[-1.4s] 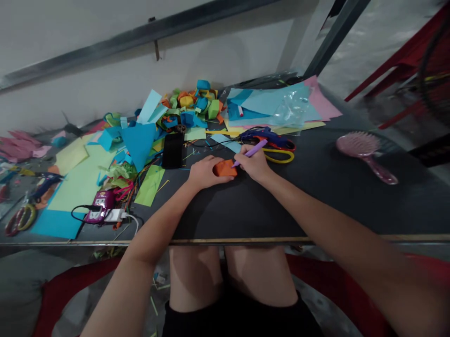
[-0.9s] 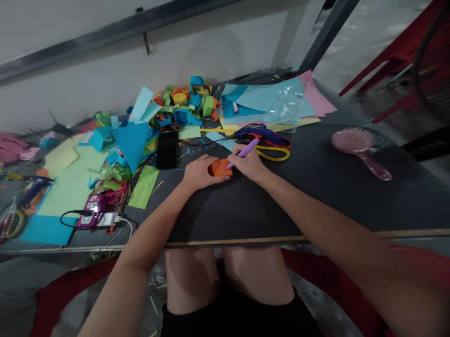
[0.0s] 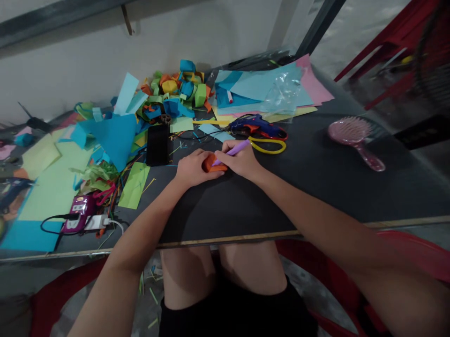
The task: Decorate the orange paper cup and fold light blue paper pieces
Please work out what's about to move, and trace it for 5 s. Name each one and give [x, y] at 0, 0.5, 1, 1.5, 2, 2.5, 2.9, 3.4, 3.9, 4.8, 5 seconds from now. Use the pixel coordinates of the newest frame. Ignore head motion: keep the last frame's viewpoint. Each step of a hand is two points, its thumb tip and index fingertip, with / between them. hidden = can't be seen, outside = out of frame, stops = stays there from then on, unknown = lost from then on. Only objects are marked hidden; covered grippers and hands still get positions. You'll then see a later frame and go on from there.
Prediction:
purple pen: [232, 153] [243, 144] [239, 148] [242, 147] [231, 151] [233, 150] [231, 150] [234, 150] [236, 148] [248, 141] [248, 141]
left hand: [223, 174]/[211, 157] [222, 173]/[212, 156] [222, 173]/[212, 155] [222, 173]/[213, 156] [222, 172]/[211, 156] [222, 171]/[211, 156] [221, 171]/[211, 156] [221, 171]/[211, 155] [222, 170]/[211, 155] [198, 149]/[193, 140] unknown
right hand: [217, 153]/[227, 160] [226, 148]/[238, 154] [222, 151]/[235, 157] [224, 146]/[236, 153] [215, 150]/[227, 156] [216, 150]/[229, 156] [216, 151]/[228, 157] [220, 151]/[232, 157] [220, 150]/[232, 155] [232, 131]/[242, 142] [232, 130]/[240, 139]

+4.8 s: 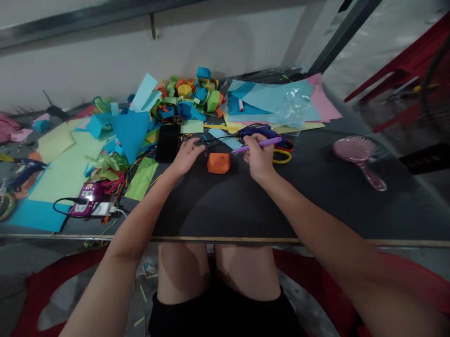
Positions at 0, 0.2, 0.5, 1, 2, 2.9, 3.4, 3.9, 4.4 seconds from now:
orange paper cup with light blue insert: [219, 163] [219, 163] [219, 163] [219, 163] [219, 163] [216, 160] [217, 155] [218, 149] [217, 156]
purple pen: [257, 145] [258, 144] [255, 145] [255, 149] [242, 159] [188, 131] stops
right hand: [242, 134]/[251, 146] [242, 134]/[249, 143] [242, 135]/[245, 141] [242, 142]/[248, 146] [226, 155]/[236, 156] [220, 164]/[222, 137] [218, 162]/[215, 148] [217, 156]/[220, 145] [218, 153]/[217, 150]

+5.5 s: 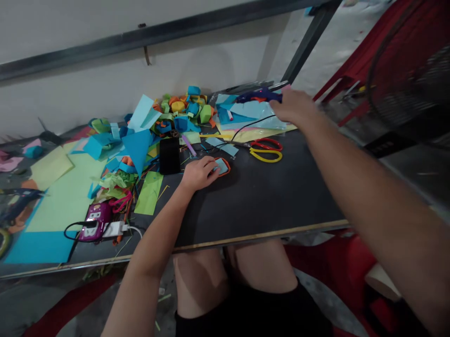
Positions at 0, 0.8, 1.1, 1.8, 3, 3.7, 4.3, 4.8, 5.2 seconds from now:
red and yellow scissors: [252, 146] [252, 146] [244, 135] [242, 147] [233, 157] stops
left hand: [218, 169]/[215, 166] [194, 144]/[199, 159] [176, 138]/[187, 156] [207, 149]/[215, 149] [223, 167]/[225, 164] [217, 165]/[221, 160] stops

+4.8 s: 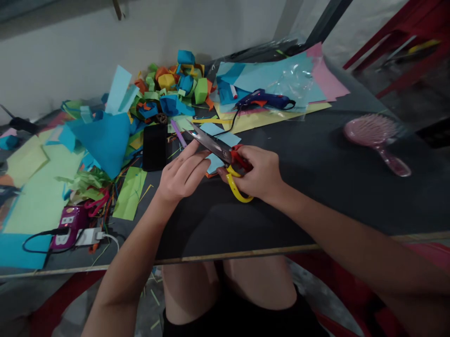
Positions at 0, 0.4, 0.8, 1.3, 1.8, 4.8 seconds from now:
red and yellow scissors: [229, 156] [230, 157] [231, 158] [230, 157] [231, 156] [235, 137]
right hand: [219, 170]/[237, 167] [220, 170]/[238, 168] [219, 170]/[236, 167] [220, 170]/[236, 166] [220, 166]/[241, 166] [237, 145]/[247, 137]

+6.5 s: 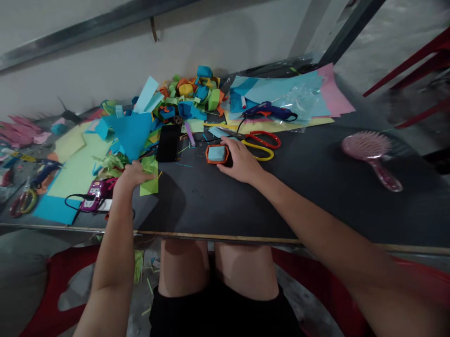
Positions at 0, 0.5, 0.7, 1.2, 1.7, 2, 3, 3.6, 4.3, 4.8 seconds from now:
yellow paper strip: hidden hidden hidden hidden hidden [161, 116] [198, 134] [147, 118] stops
lime green paper rectangle: [149, 176] [149, 176] [149, 176] [149, 176] [149, 176] [149, 176] [149, 176] [147, 175] [142, 147] [173, 122]
bright blue paper sheet: [132, 133] [132, 133] [132, 133] [132, 133] [128, 130] [125, 127] [117, 136] stops
left hand: [154, 176]/[140, 168] [152, 174]/[143, 163] [149, 152]/[144, 152] [153, 139]/[150, 134] unknown
right hand: [220, 165]/[218, 136] [219, 167]/[215, 140] [217, 168]/[215, 140] [216, 168]/[213, 141] [217, 167]/[213, 142] [219, 163]/[217, 138] [228, 141]/[224, 147] [223, 151]/[220, 152] stops

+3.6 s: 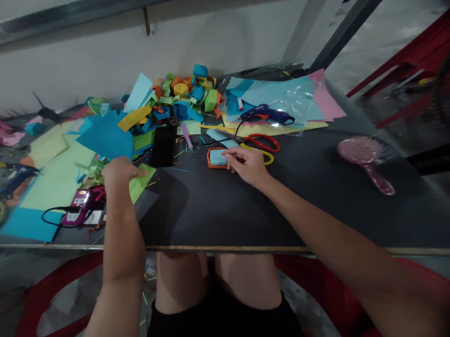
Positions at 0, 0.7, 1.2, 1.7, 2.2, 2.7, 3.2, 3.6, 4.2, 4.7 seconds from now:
lime green paper rectangle: [141, 182] [135, 151] [176, 124] [216, 143] [221, 147] [221, 151] [218, 154] [207, 154] [215, 193] [215, 193]
left hand: [149, 173]/[136, 171] [137, 144]/[127, 144] [166, 128]/[162, 143] [188, 134]/[182, 158] [193, 144]/[189, 157] [192, 156]/[195, 154] [203, 158]/[200, 146] [192, 147]/[190, 146] [210, 159]/[207, 159] [214, 160]/[208, 168]
right hand: [225, 156]/[220, 157] [224, 157]/[220, 158] [224, 158]/[220, 157] [240, 152]/[226, 137] [228, 153]/[229, 156] [239, 149]/[234, 150] [237, 145]/[237, 140] [227, 154]/[228, 153] [214, 168]/[215, 172] [210, 169]/[212, 170]

